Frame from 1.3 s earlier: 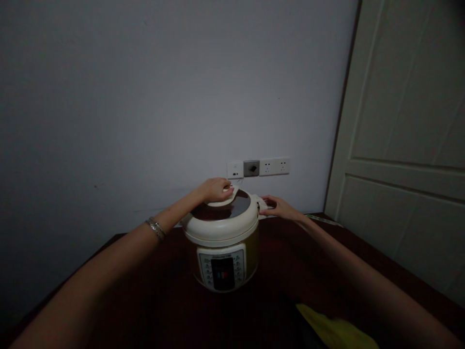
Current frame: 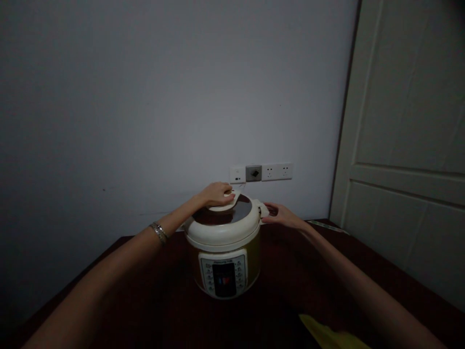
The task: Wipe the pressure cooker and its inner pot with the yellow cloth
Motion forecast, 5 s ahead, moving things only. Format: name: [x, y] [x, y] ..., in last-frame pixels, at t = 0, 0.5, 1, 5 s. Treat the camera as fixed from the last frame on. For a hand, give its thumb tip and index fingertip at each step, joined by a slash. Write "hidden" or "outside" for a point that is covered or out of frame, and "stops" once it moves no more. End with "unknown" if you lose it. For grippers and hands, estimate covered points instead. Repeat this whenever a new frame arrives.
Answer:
white and gold pressure cooker: [224, 248] [223, 250] [224, 249] [271, 256]
white and brown cooker lid: [222, 216] [222, 218] [223, 217] [280, 222]
left hand: [235, 195]/[228, 197] [233, 197]/[228, 199] [235, 194]/[228, 197] [228, 208]/[231, 224]
right hand: [263, 221]/[257, 205] [264, 221]/[257, 205] [264, 221]/[257, 205] [305, 217]/[310, 226]

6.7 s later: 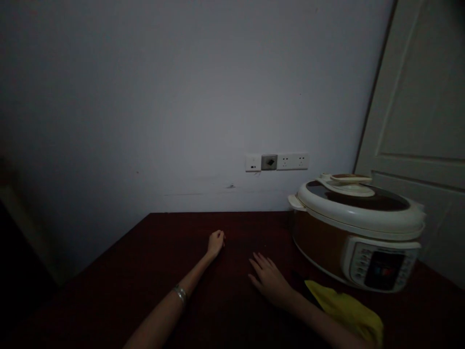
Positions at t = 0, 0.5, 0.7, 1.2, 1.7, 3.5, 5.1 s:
white and gold pressure cooker: [354, 237] [354, 237] [354, 237] [354, 237] [354, 237] [350, 223] [327, 225]
white and brown cooker lid: [357, 200] [357, 200] [357, 200] [357, 200] [357, 200] [349, 187] [316, 192]
left hand: [222, 232]/[224, 239] [223, 236]/[225, 242] [223, 236]/[225, 242] [223, 236]/[225, 243] [225, 237]/[226, 244] [303, 176]/[300, 188] unknown
right hand: [251, 275]/[250, 258] [252, 277]/[249, 263] [252, 277]/[249, 263] [252, 277]/[249, 262] [260, 275]/[254, 255] [395, 174]/[390, 188] [314, 189]/[310, 197]

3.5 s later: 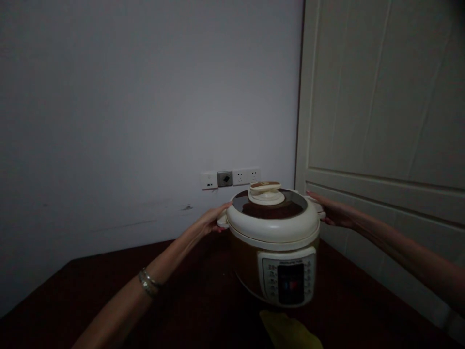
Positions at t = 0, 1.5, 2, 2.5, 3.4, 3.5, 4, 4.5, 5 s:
white and gold pressure cooker: [275, 247] [247, 257] [249, 257] stops
white and brown cooker lid: [272, 210] [234, 223] [236, 225] stops
yellow cloth: [291, 333] [291, 333] [291, 333] [291, 333] [309, 257] [308, 258] [294, 257] [285, 286] [281, 277]
right hand: [305, 195]/[304, 207] [247, 213]/[244, 222] [247, 212]/[249, 227] [267, 217]/[268, 229] [331, 253]/[314, 244] [328, 250]/[315, 244] [320, 237]/[305, 235] [332, 272]/[312, 259] [325, 258]/[319, 262]

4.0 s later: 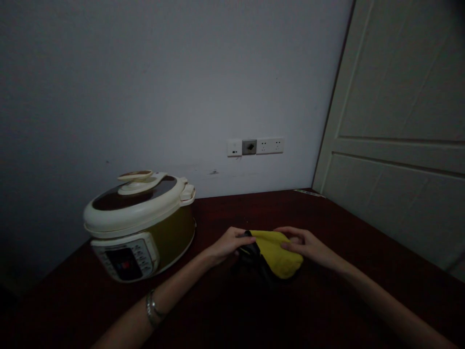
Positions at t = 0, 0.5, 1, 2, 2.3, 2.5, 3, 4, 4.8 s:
yellow cloth: [272, 254] [253, 274] [253, 264] [266, 277] [275, 255] [268, 252] [273, 277] [268, 271] [254, 283]
left hand: [256, 240]/[258, 243] [230, 285]/[234, 254] [216, 270]/[225, 269] [236, 267]/[233, 260] [233, 227]/[234, 226] [230, 221]/[231, 223] [238, 266]/[236, 266] [239, 277]/[239, 275] [239, 264]/[239, 268]
right hand: [281, 247]/[273, 234] [273, 297]/[260, 266] [297, 278]/[278, 277] [284, 263]/[280, 259] [302, 259]/[302, 260] [296, 249]/[303, 253] [301, 257]/[305, 261] [251, 289]/[238, 259] [270, 306]/[258, 301]

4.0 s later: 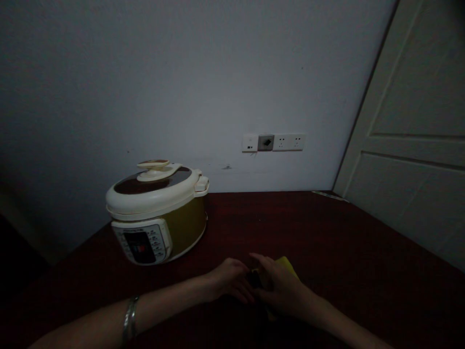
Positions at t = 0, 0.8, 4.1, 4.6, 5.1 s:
white and gold pressure cooker: [158, 214] [158, 214] [154, 215] [151, 214] [146, 215]
white and brown cooker lid: [154, 186] [154, 186] [170, 179] [167, 181] [167, 183]
yellow cloth: [283, 271] [268, 282] hidden hidden hidden
left hand: [251, 274]/[250, 271] [251, 261]/[251, 265] unknown
right hand: [263, 287]/[250, 255] [285, 309]/[272, 301] [223, 169]/[218, 174] [228, 178]/[223, 182] [229, 179]/[223, 186]

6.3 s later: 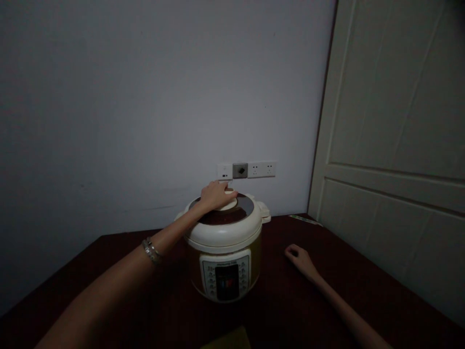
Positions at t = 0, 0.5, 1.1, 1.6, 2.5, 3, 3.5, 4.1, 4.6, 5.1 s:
white and brown cooker lid: [223, 216] [223, 216] [221, 215] [219, 217] [225, 191] hidden hidden [299, 171] stops
left hand: [237, 192]/[227, 191] [235, 194]/[229, 193] [234, 197]/[231, 193] [187, 203]/[188, 206] [184, 211]/[189, 212] [184, 211]/[189, 212] [184, 211]/[188, 212] [184, 210]/[187, 207] [198, 207]/[183, 215] [194, 208]/[186, 215]
right hand: [287, 252]/[286, 255] [286, 254]/[285, 257] [287, 244]/[284, 245] [213, 193]/[211, 187] [226, 168]/[223, 164] unknown

